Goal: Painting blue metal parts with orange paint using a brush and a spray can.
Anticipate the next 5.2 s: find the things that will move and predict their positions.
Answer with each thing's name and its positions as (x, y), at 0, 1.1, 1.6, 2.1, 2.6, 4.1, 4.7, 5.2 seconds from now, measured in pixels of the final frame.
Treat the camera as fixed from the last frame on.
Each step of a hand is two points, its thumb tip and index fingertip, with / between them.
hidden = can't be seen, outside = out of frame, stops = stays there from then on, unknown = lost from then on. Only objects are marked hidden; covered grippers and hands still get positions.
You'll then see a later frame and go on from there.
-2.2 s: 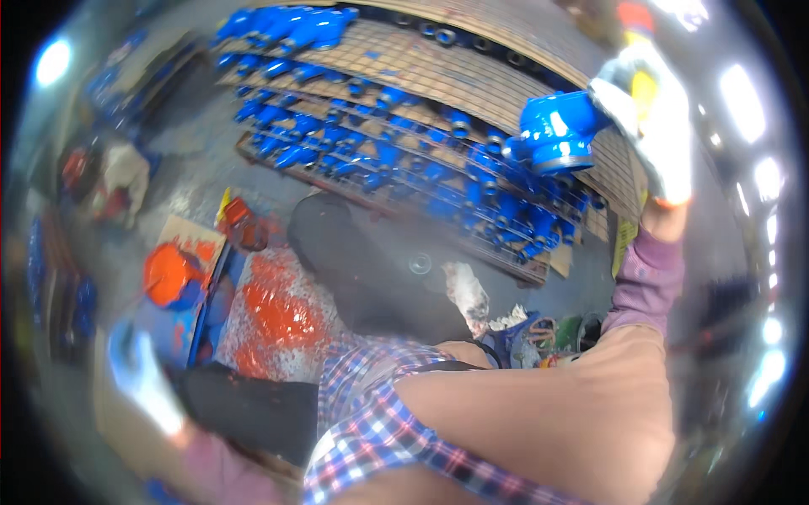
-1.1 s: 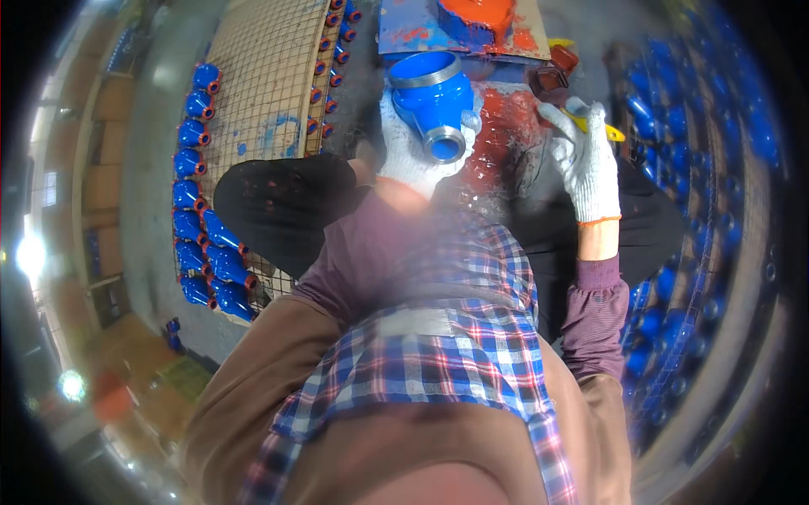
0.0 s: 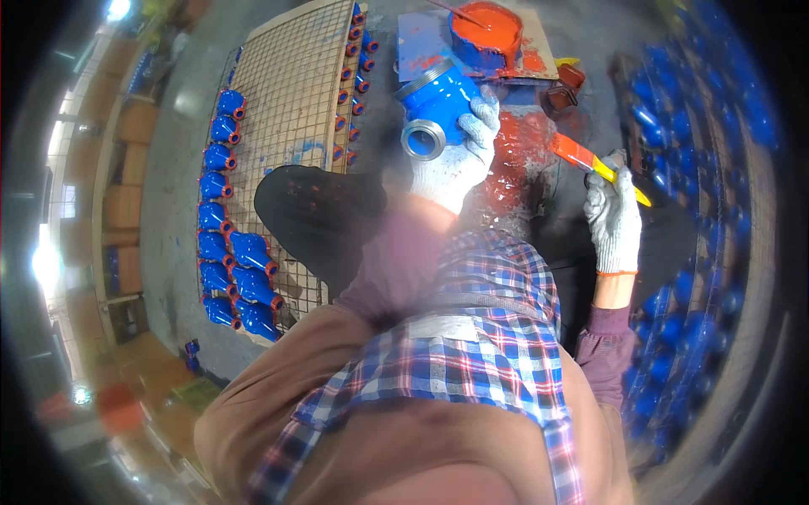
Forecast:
yellow-handled paintbrush: (599, 167) (557, 92) (577, 113) (582, 142) (565, 122) (534, 31) (567, 70) (587, 76)
blue metal valve body: (439, 107) (477, 151) (480, 150) (476, 187) (468, 144) (411, 125) (487, 125) (505, 134)
left hand: (429, 96)/(476, 85) (461, 169)/(490, 127) (463, 177)/(475, 121) (447, 145)/(473, 155) (460, 139)/(516, 147) (367, 96)/(422, 98) (477, 157)/(505, 154) (487, 160)/(522, 152)
right hand: (628, 173)/(604, 162) (554, 71)/(564, 86) (568, 116)/(569, 103) (589, 156)/(592, 138) (570, 134)/(572, 119) (523, 30)/(537, 34) (575, 53)/(569, 66) (587, 64)/(588, 61)

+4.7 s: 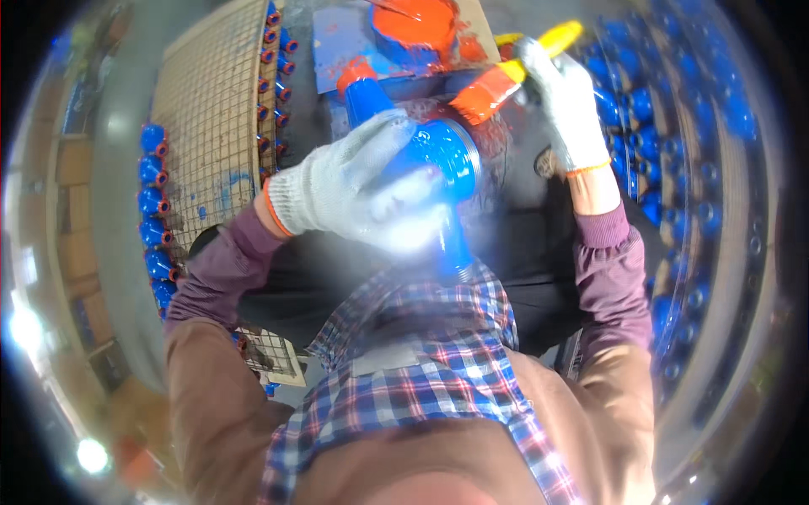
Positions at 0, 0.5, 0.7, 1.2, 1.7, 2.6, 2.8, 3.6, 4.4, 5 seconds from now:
yellow-handled paintbrush: (516, 72) (545, 95) (563, 140) (525, 180) (586, 57) (546, 130) (550, 124) (584, 145) (606, 142) (582, 125)
blue metal valve body: (417, 167) (440, 173) (434, 166) (419, 133) (415, 147) (414, 192) (427, 183) (413, 130) (430, 145) (367, 123)
left hand: (409, 202)/(440, 210) (422, 202)/(461, 202) (436, 193)/(446, 149) (379, 96)/(413, 95) (424, 139)/(420, 98) (424, 172)/(430, 145) (390, 143)/(440, 153) (422, 211)/(399, 70) (420, 176)/(428, 114) (331, 83)/(366, 81)
right hand: (527, 51)/(517, 65) (547, 80)/(547, 74) (551, 131)/(561, 115) (514, 189)/(522, 175) (583, 64)/(583, 56) (537, 133)/(538, 119) (549, 136)/(555, 116) (591, 154)/(590, 136) (611, 145)/(612, 128) (587, 128)/(595, 108)

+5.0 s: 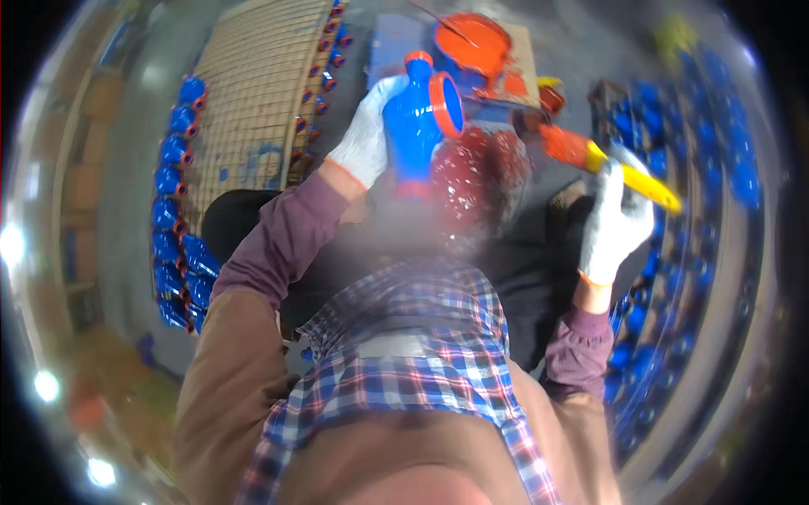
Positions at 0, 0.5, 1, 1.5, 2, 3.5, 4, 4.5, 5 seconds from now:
yellow-handled paintbrush: (604, 164) (611, 123) (562, 68) (548, 68) (545, 41) (181, 132) (190, 170) outside (743, 226)
blue metal valve body: (417, 124) (187, 65) (178, 139) (205, 213) (174, 209) (172, 194) (175, 200) (205, 212) hidden
left hand: (397, 79)/(424, 87) (182, 57)/(240, 20) (173, 138)/(191, 113) (210, 198)/(191, 214) (156, 214)/(167, 184) (161, 182)/(178, 152) (160, 190)/(174, 160) (208, 194)/(193, 207) (199, 193)/(176, 204)
right hand: (608, 168)/(617, 152) (609, 131)/(616, 114) (550, 61)/(545, 53) (541, 67)/(542, 53) (531, 44)/(537, 33) (201, 139)/(181, 125) (212, 169)/(182, 164) outside (727, 238)/(737, 208)

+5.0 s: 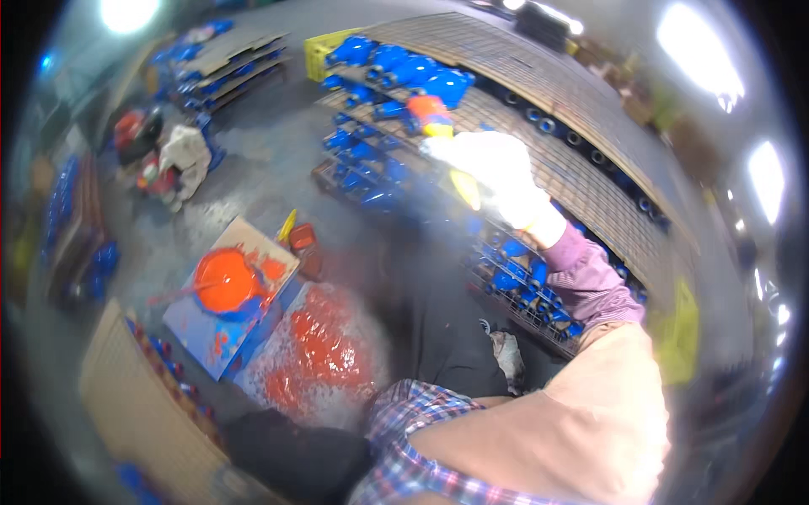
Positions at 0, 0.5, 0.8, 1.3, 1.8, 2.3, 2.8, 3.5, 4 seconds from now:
yellow-handled paintbrush: (445, 145) (452, 85) (395, 79) (388, 168) (338, 284) (356, 276) (299, 306) (348, 327) (346, 310)
blue metal valve body: (449, 86) (449, 86) (454, 81) (390, 458) (298, 427) (312, 419) (319, 414) stops
left hand: outside (179, 477)/(162, 482) (162, 496)/(146, 498) (252, 354)/(253, 329) (262, 405)/(298, 372) (305, 417)/(294, 386) (327, 427)/(305, 385) (335, 422)/(306, 394) (302, 413)/(324, 392)
right hand: (450, 168)/(426, 150) (454, 112)/(443, 100) (398, 101)/(394, 97) (389, 229)/(404, 192) (353, 252)/(327, 273) (357, 267)/(348, 267) (285, 307)/(295, 298) (345, 334)/(334, 331) (361, 315)/(349, 309)

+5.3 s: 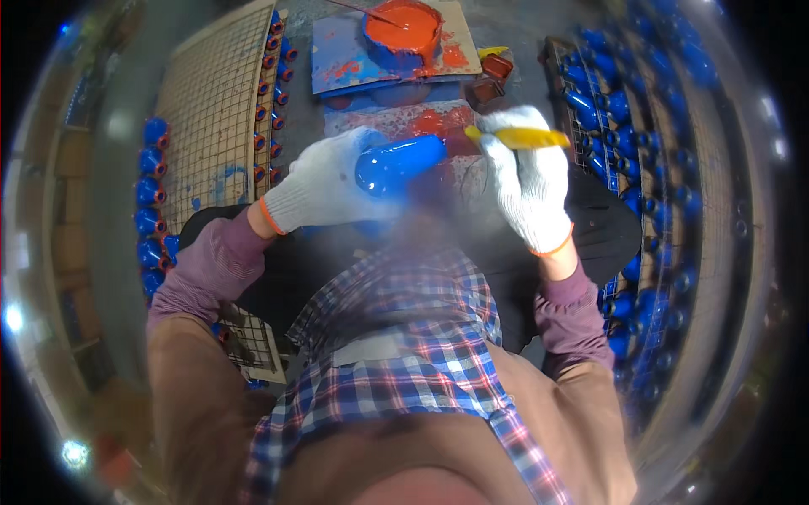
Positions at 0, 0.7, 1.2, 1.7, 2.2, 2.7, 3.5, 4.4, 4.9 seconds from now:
yellow-handled paintbrush: (499, 136) (534, 116) (556, 96) (447, 24) (477, 47) (456, 55) (504, 130) (546, 94) (473, 59)
blue metal valve body: (389, 170) (389, 130) (360, 114) (336, 133) (348, 103) (401, 133) (393, 114) (388, 117) (413, 159)
left hand: (389, 204)/(382, 148) (334, 124)/(391, 116) (296, 74)/(379, 74) (291, 106)/(339, 102) (360, 133)/(325, 69) (381, 182)/(409, 181) (411, 138)/(369, 89) (396, 146)/(368, 80) (390, 188)/(419, 179)
right hand: (485, 139)/(488, 124) (550, 123)/(548, 108) (578, 97)/(566, 84) (439, 22)/(452, 24) (481, 42)/(477, 49) (462, 38)/(458, 52) (496, 136)/(498, 116) (556, 94)/(549, 80) (475, 52)/(474, 43)

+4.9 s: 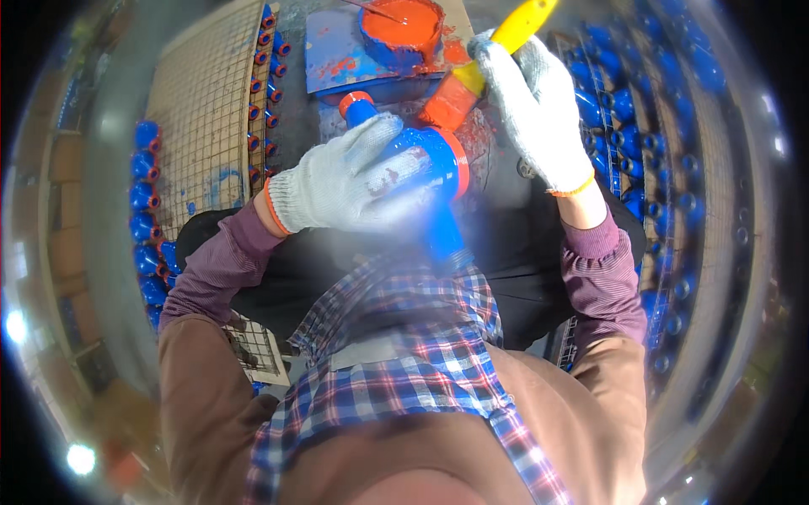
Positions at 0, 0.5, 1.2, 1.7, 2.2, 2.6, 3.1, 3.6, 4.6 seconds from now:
yellow-handled paintbrush: (483, 66) (512, 170) (552, 69) (476, 43) (518, 115) (499, 103) (541, 113) (519, 79) (467, 45)
blue metal valve body: (417, 170) (392, 141) (378, 134) (395, 145) (385, 188) (374, 158) (376, 156) (377, 149) (211, 51)
left hand: (393, 200)/(424, 194) (414, 164)/(367, 116) (384, 130)/(383, 98) (388, 169)/(410, 107) (396, 169)/(409, 148) (378, 154)/(432, 158) (350, 148)/(382, 114) (382, 163)/(418, 117) (247, 77)/(188, 36)
right hand: (486, 59)/(483, 47) (494, 167)/(491, 150) (547, 84)/(544, 65) (468, 33)/(479, 27) (520, 120)/(519, 101) (506, 114)/(505, 99) (545, 119)/(549, 105) (514, 76)/(522, 73) (467, 57)/(465, 35)

